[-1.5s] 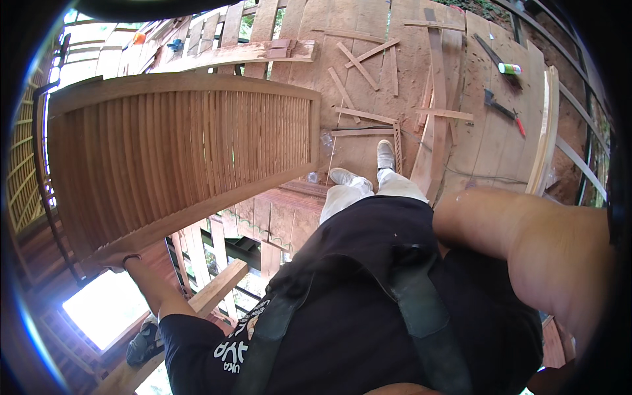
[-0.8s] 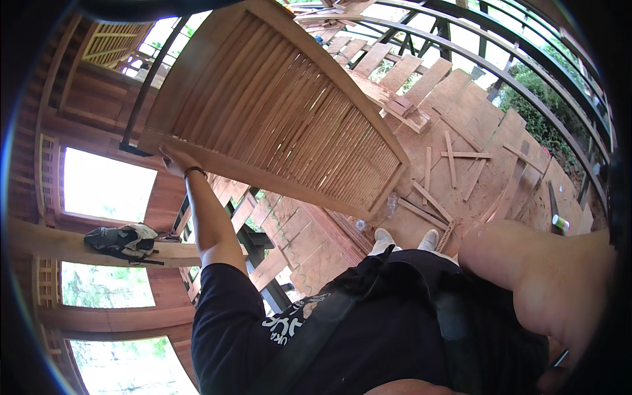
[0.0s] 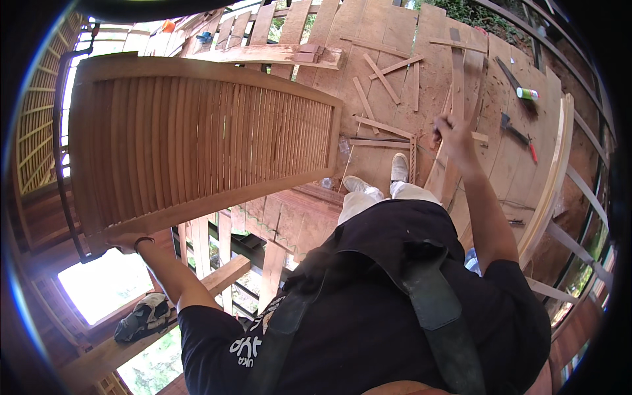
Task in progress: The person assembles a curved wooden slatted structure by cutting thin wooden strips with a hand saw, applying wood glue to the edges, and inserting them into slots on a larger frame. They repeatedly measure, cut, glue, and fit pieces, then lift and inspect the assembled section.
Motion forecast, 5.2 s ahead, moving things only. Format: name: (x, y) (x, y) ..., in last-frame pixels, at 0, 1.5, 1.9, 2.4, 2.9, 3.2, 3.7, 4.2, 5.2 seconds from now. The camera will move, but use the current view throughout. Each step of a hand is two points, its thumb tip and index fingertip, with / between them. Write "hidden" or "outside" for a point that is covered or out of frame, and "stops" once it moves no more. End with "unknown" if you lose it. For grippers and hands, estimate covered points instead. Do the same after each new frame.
wooden louvered shutter panel: (207, 140) (139, 204) (134, 213) (148, 192) (177, 133) (170, 129) (144, 149) (149, 150) (176, 114)
long metal bar clamp: (59, 153) (51, 207) (53, 213) (73, 280) (67, 228) (62, 148) (58, 159) (62, 157) (64, 112)
left hand: (104, 238)/(114, 228) (124, 262)/(129, 255) (141, 272)/(136, 265) (129, 258)/(128, 245) (123, 242)/(126, 231) (124, 239)/(127, 230) (135, 234)/(134, 223) (134, 232)/(129, 220) (135, 215)/(133, 206)
right hand: (436, 119)/(432, 125) (72, 144)/(50, 154) (62, 128)/(48, 135) (64, 74)/(52, 78) (292, 18)/(292, 20) (355, 81)/(355, 80) (187, 3)/outside outside (368, 112)/(368, 114)

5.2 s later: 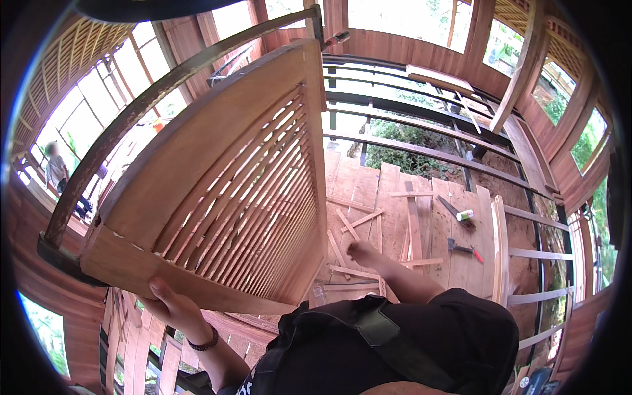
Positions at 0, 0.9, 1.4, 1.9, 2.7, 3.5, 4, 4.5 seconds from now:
wooden louvered shutter panel: (252, 197) (212, 222) (213, 220) (222, 229) (221, 227) (218, 242) stops
long metal bar clamp: (148, 97) (136, 96) (137, 85) (141, 90) (135, 92) (125, 101) (132, 97) (112, 118)
left hand: (146, 280)/(131, 274) (117, 266)/(111, 262) (119, 254)/(125, 257) (128, 265)/(131, 265) (132, 258)/(133, 263) (134, 260)/(140, 267) (136, 268)/(136, 266) (131, 279)/(127, 278)
right hand: (348, 251)/(346, 253) (353, 256)/(357, 257) (192, 217)/(164, 198) (152, 251)/(114, 231) (155, 246)/(120, 233) (148, 234)/(110, 189) (143, 237)/(105, 222) (141, 251)/(103, 232)

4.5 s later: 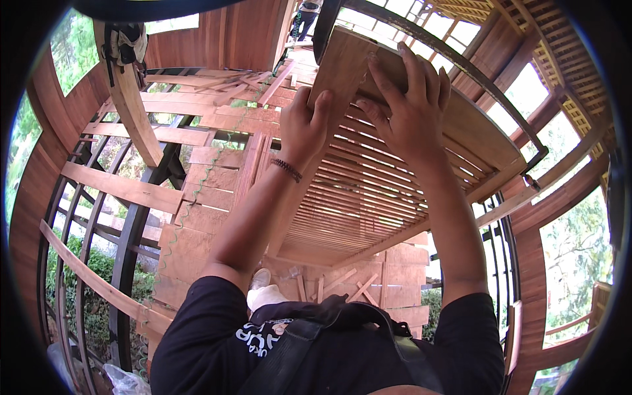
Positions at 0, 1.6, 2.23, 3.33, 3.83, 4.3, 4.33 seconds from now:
wooden louvered shutter panel: (380, 173) (387, 166) (381, 153) (394, 159) (399, 155) (403, 150) (403, 150)
long metal bar clamp: (449, 54) (465, 68) (515, 114) outside outside outside outside
left hand: (325, 93)/(318, 90) (347, 99)/(335, 105) (332, 85)/(332, 82) (307, 82)/(315, 90) (316, 85)/(322, 89) (321, 79)/(330, 94) (322, 79)/(330, 94)
right hand: (362, 100)/(370, 62) (399, 80)/(405, 71) (410, 87)/(421, 78) (326, 123)/(341, 106) (342, 113)/(357, 96) (345, 107)/(355, 88) (344, 108)/(355, 89)

